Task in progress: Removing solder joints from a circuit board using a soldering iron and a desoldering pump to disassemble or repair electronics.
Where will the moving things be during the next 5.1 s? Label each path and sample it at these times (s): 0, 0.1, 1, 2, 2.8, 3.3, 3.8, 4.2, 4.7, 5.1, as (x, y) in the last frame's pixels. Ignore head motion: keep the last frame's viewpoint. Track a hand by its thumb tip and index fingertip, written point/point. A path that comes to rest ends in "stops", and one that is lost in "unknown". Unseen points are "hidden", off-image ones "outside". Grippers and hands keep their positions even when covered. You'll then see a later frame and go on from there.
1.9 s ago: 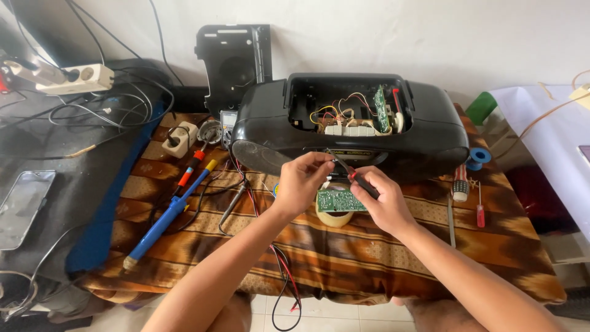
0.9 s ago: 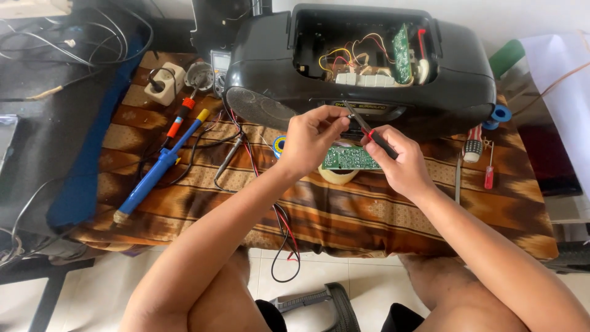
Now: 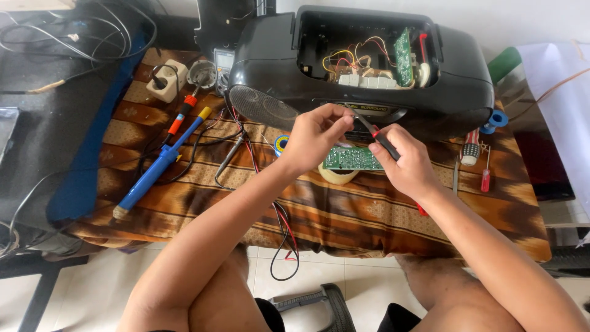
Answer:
left hand: (351, 122)/(354, 120) (349, 117)/(356, 119) (345, 111)/(345, 105) (350, 111)/(346, 104) (351, 111)/(349, 108) (352, 111)/(354, 115) stops
right hand: (370, 143)/(380, 151) (372, 143)/(382, 150) (372, 140)/(376, 148) (367, 140)/(372, 141) (363, 137)/(366, 147) (365, 139)/(371, 151) (372, 135)/(378, 144) (373, 136)/(382, 143) (368, 139)/(379, 144) (368, 141)/(377, 149)

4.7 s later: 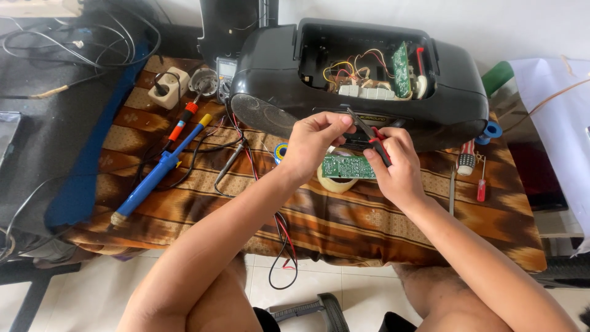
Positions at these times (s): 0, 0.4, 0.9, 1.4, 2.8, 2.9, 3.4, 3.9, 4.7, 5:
red and black needle-nose pliers: (375, 140) (375, 143) (374, 142) (379, 138) (380, 144) (382, 143) (382, 144) (386, 144) stops
tiny electronic component: (352, 116) (354, 118) (353, 118) (354, 117) (359, 121) stops
left hand: (352, 120)/(352, 122) (352, 120)/(354, 123) (352, 121)/(353, 123) (353, 122)/(354, 121) (356, 123)/(357, 126) (355, 124)/(355, 126) (357, 125)/(356, 129) stops
right hand: (367, 148)/(378, 153) (368, 149)/(376, 158) (368, 148)/(376, 160) (375, 144)/(373, 155) (373, 150)/(380, 156) (375, 151)/(382, 157) (375, 152)/(379, 156) (378, 153)/(390, 158) stops

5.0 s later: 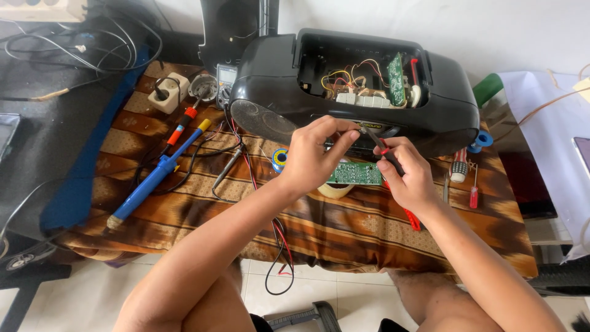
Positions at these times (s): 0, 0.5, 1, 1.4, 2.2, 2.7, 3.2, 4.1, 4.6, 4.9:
red and black needle-nose pliers: (385, 151) (382, 152) (390, 147) (386, 146) (374, 148) (372, 148) (437, 137) (507, 217) stops
tiny electronic component: (360, 129) (352, 128) (351, 126) (354, 124) (352, 123) (351, 125) (350, 127) (328, 122) (335, 123) (344, 132)
red utility knife: (409, 215) (409, 215) (409, 215) (409, 215) (409, 215) (409, 215) (409, 215) (417, 206) (453, 172) (416, 173)
left hand: (357, 134)/(354, 131) (348, 131)/(346, 128) (348, 131)/(345, 128) (350, 129)/(347, 127) (349, 128)/(348, 126) (349, 129)/(348, 128) (346, 133)/(348, 132) (324, 125)/(327, 125) (331, 127)/(334, 127) (341, 133)/(341, 136)
right hand: (379, 158)/(382, 163) (376, 160)/(387, 166) (384, 152)/(392, 158) (380, 153)/(384, 159) (371, 155)/(372, 164) (369, 155)/(372, 166) (421, 145)/(420, 156) (390, 199)/(398, 187) (410, 179)/(416, 165) (373, 172)/(374, 161)

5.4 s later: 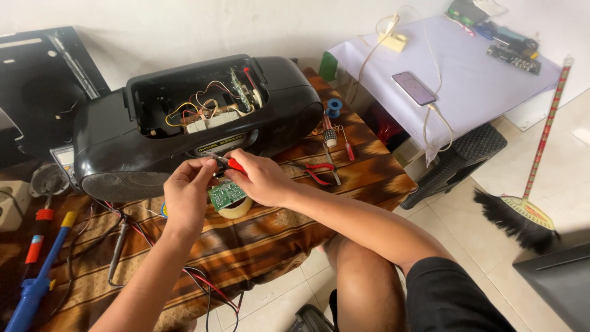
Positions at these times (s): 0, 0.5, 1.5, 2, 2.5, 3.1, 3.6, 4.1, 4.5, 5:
tiny electronic component: (215, 159) (210, 159) (209, 159) (210, 161) (211, 162) (201, 158) (213, 158) (226, 158) (235, 158) (266, 141)
red utility knife: (236, 166) (237, 163) (237, 166) (235, 166) (238, 167) (289, 187) (298, 180) (295, 196) stops
green and brown circuit board with knobs: (227, 195) (227, 195) (227, 195) (227, 195) (227, 195) (227, 195) (227, 195) (227, 195) (227, 195) (251, 180)
left hand: (213, 162)/(214, 162) (208, 161)/(210, 162) (207, 161)/(207, 162) (209, 163)/(209, 164) (211, 165)/(211, 166) (198, 161)/(200, 163) (205, 161)/(205, 160) (213, 157)/(216, 158) (236, 158)/(243, 162) (256, 173)/(249, 167)
right hand: (228, 173)/(227, 162) (229, 171)/(228, 160) (226, 174)/(227, 164) (228, 174)/(229, 169) (230, 175)/(235, 171) (264, 183)/(264, 176) (276, 168)/(275, 162) (272, 156)/(268, 148) (242, 160)/(230, 153) (266, 137)/(263, 136)

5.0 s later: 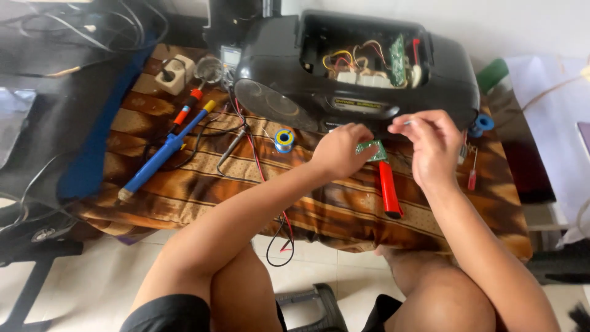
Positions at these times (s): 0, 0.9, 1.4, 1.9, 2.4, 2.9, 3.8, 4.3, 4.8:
tiny electronic component: (408, 123) (407, 121) (406, 119) (396, 124) (398, 121) (389, 128) (408, 119) hidden hidden
green and brown circuit board with knobs: (369, 151) (375, 97) (396, 105) (391, 115) (388, 121) (380, 119) (371, 107) (333, 88) (343, 90)
left hand: (375, 147)/(369, 138) (370, 76)/(378, 91) (367, 100)/(389, 121) (369, 118)/(380, 127) (370, 120)/(376, 130) (355, 125)/(368, 125) (346, 113)/(365, 113) (300, 89)/(324, 96) (334, 104)/(338, 86)
right hand: (412, 118)/(409, 116) (456, 97)/(457, 89) (408, 123)/(409, 112) (403, 124)/(398, 119) (404, 124)/(400, 119) (399, 128)/(392, 129) (412, 120)/(409, 116) (375, 159)/(374, 165) (378, 191)/(385, 168)

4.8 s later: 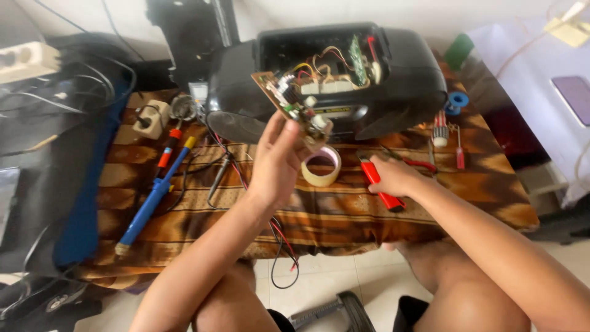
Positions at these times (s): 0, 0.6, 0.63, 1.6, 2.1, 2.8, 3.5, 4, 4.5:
red utility knife: (380, 184) (412, 133) (409, 135) (365, 136) (380, 164) (388, 174) stops
green and brown circuit board with knobs: (293, 111) (296, 143) (294, 143) (192, 103) (252, 126) (262, 125) (287, 128) (289, 129) (301, 134)
left hand: (293, 123)/(297, 103) (323, 158)/(298, 122) (321, 157)/(296, 122) (227, 104)/(192, 95) (260, 123)/(254, 115) (271, 133)/(256, 112) (301, 143)/(284, 102) (305, 146)/(290, 104) (315, 152)/(305, 109)
right hand: (369, 191)/(372, 166) (418, 134)/(402, 122) (412, 142)/(398, 125) (375, 152)/(367, 112) (380, 171)/(376, 164) (351, 169)/(348, 168) (349, 169)/(352, 168) (359, 147)/(356, 143) (377, 125)/(377, 114)

